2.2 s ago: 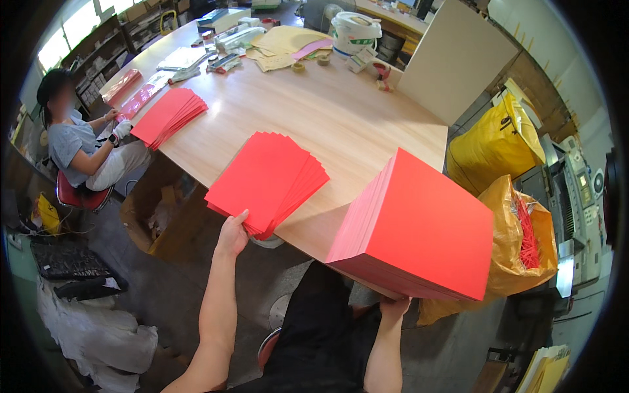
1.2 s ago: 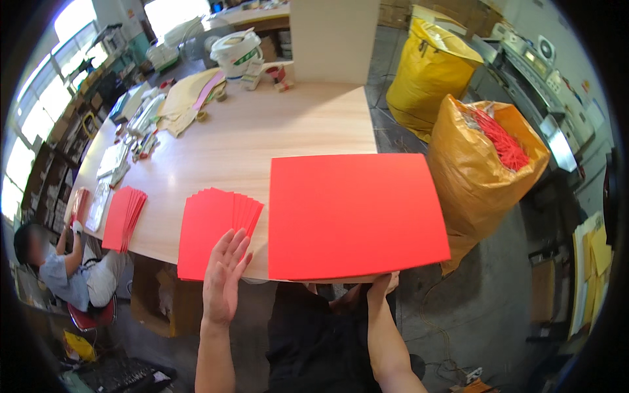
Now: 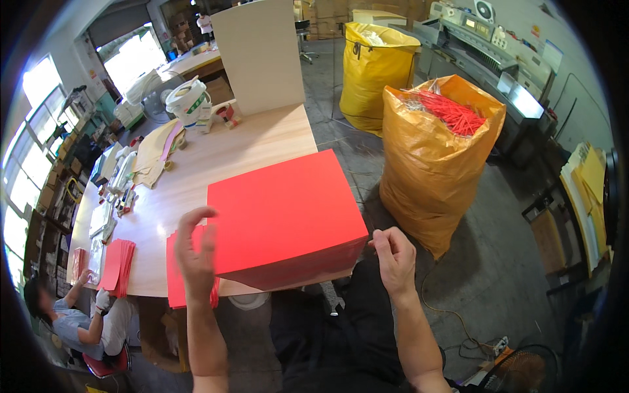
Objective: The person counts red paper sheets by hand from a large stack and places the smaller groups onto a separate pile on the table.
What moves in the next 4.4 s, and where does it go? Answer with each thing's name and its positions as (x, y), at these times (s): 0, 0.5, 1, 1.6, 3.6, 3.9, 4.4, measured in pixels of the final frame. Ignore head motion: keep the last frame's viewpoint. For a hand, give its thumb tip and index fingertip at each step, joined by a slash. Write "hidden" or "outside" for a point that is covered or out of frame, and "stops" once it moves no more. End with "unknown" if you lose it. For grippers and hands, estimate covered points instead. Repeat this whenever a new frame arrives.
left hand: (216, 226)/(214, 209) (292, 229)/(297, 221) (290, 226)/(295, 218) (304, 256)/(301, 214) (308, 239)/(307, 203) (296, 230)/(313, 208) (312, 254)/(310, 217)
right hand: (375, 232)/(377, 245) (360, 230)/(379, 243) (347, 190)/(358, 222) (351, 184)/(363, 214) (363, 228)/(382, 234) (335, 197)/(351, 214) (348, 190)/(356, 219)

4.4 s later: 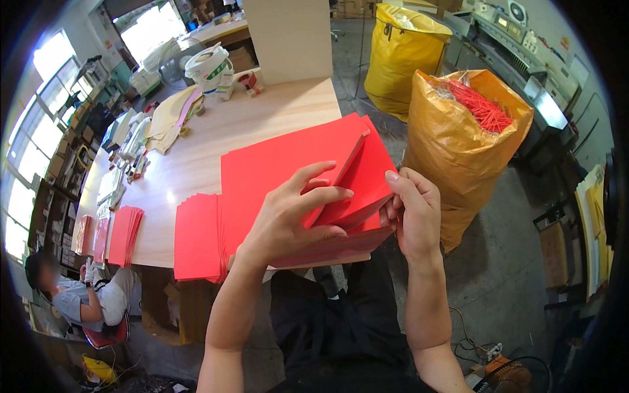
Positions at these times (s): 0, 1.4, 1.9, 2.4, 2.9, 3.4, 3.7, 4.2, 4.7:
fanned batch of red paper sheets: (295, 179) (308, 180) (304, 178) (296, 178) (298, 176) (300, 175) (299, 176) (300, 176) (308, 176)
left hand: (341, 235)/(345, 194) (339, 234)/(361, 197) (340, 220)/(346, 193) (326, 205)/(351, 191) (343, 236)/(350, 197) (338, 211)/(355, 186) (343, 222)/(354, 197) (340, 231)/(352, 195) (341, 223)/(354, 181)
right hand: (391, 170)/(396, 203) (359, 246)/(348, 221) (403, 215)/(416, 226) (392, 174)/(395, 204) (396, 174)/(398, 205) (381, 181)/(387, 208) (391, 174)/(391, 202) (383, 222)/(391, 218) (357, 244)/(352, 217)

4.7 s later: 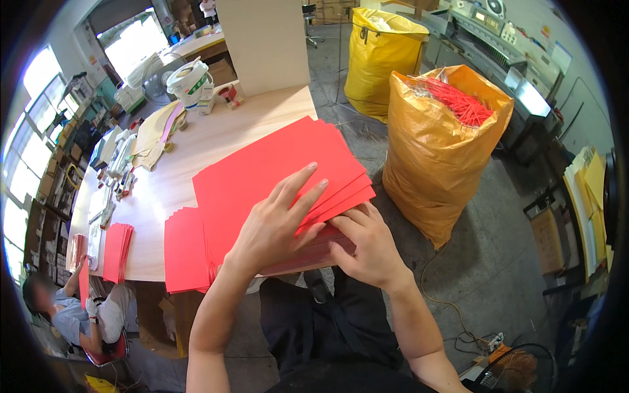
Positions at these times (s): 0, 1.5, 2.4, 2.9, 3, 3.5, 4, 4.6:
fanned batch of red paper sheets: (281, 184) (267, 184) (269, 184) (274, 185) (275, 185) (277, 186) (286, 211) (166, 234)
left hand: (317, 226)/(326, 185) (322, 236)/(330, 199) (322, 235)/(328, 201) (321, 236)/(343, 203) (324, 236)/(354, 210) (218, 248)/(216, 222) (226, 282)/(227, 265) (173, 283)/(174, 272)
right hand: (333, 245)/(327, 220) (361, 178)/(364, 204) (359, 178)/(365, 203) (339, 249)/(329, 226) (341, 250)/(328, 224) (335, 247)/(324, 218) (329, 244)/(332, 229) (335, 239)/(334, 211)

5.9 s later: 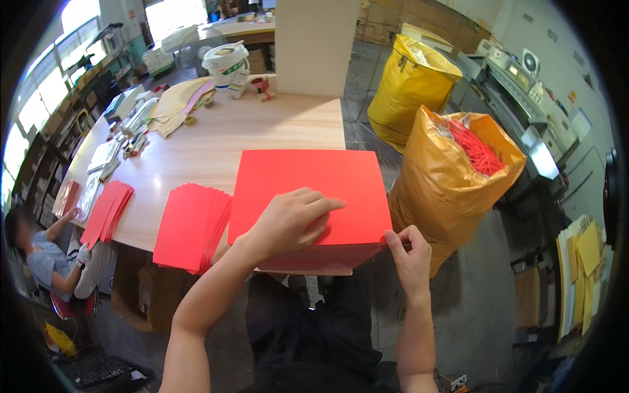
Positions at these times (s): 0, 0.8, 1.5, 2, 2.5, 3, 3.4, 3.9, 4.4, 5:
left hand: (317, 217)/(338, 205) (331, 233)/(341, 207) (328, 221)/(342, 194) (330, 243)/(338, 214) (319, 221)/(341, 211) (324, 239)/(355, 215) (333, 232)/(342, 211) (328, 216)/(346, 206) (341, 246)/(345, 213) (328, 217)/(351, 199)
right hand: (391, 230)/(398, 246) (385, 197)/(387, 223) (375, 193)/(382, 220) (392, 190)/(389, 220) (389, 193)/(389, 221) (374, 228)/(379, 219) (375, 229)/(380, 222) (378, 215)/(396, 233) (392, 198)/(390, 224) (380, 199)/(382, 224)

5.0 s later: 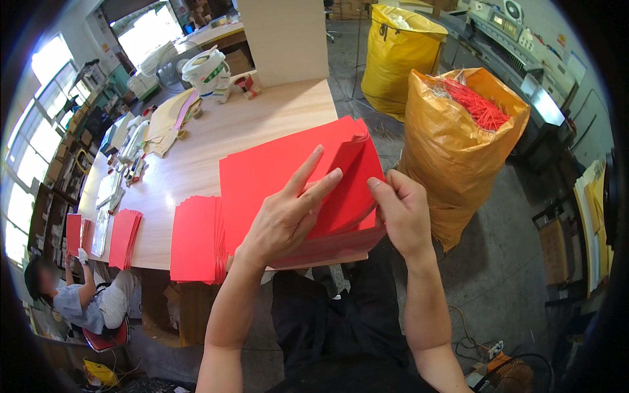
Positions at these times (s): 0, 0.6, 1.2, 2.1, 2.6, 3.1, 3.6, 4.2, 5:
left hand: (321, 206)/(341, 182) (334, 232)/(336, 198) (335, 232)/(349, 189) (331, 212)/(340, 176) (330, 212)/(342, 196) (335, 231)/(342, 198) (330, 210)/(347, 188) (335, 228)/(341, 194) (339, 218)/(345, 181)
right hand: (374, 176)/(381, 203) (383, 171)/(391, 201) (348, 247)/(341, 219) (385, 203)/(403, 220) (375, 175)/(383, 202) (386, 171)/(385, 200) (375, 178)/(376, 200) (391, 172)/(386, 196) (364, 232)/(363, 216)

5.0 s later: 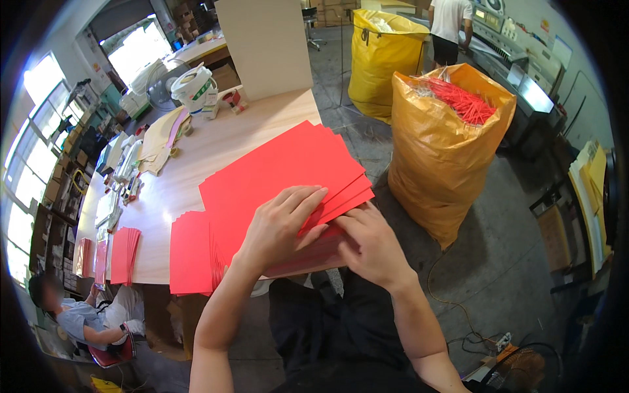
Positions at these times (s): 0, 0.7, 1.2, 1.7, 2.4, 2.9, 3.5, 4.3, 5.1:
fanned batch of red paper sheets: (284, 188) (274, 189) (275, 189) (276, 187) (275, 188) (276, 188) (283, 190) (298, 215) (171, 238)
left hand: (322, 224)/(325, 187) (311, 210)/(328, 200) (313, 214)/(324, 201) (328, 242)/(326, 203) (314, 217)/(330, 197) (324, 236)/(327, 205) (324, 240)/(349, 208) (251, 284)/(248, 278) (180, 290)/(182, 280)
right hand: (347, 235)/(346, 220) (348, 186)/(366, 209) (357, 178)/(359, 205) (359, 177)/(359, 203) (352, 182)/(356, 209) (359, 179)/(361, 211) (337, 250)/(329, 228) (333, 245)/(336, 227) (344, 238)/(337, 207)

